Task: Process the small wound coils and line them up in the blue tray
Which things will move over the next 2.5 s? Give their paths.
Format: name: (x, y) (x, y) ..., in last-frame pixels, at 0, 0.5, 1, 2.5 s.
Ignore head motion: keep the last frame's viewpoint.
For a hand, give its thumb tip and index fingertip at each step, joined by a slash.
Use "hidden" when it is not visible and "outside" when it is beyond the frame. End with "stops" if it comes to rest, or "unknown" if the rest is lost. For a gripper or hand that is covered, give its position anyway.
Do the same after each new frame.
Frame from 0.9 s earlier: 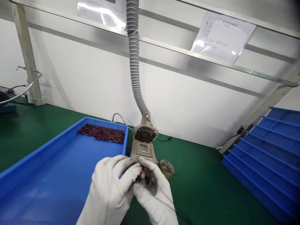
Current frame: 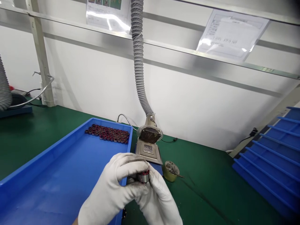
left hand: (149, 185)/(151, 168) (131, 170)/(131, 160) (127, 164)/(126, 156) (138, 165)/(137, 154)
right hand: (151, 174)/(146, 165) (145, 173)/(142, 167) (147, 174)/(142, 168) (141, 177)/(145, 189)

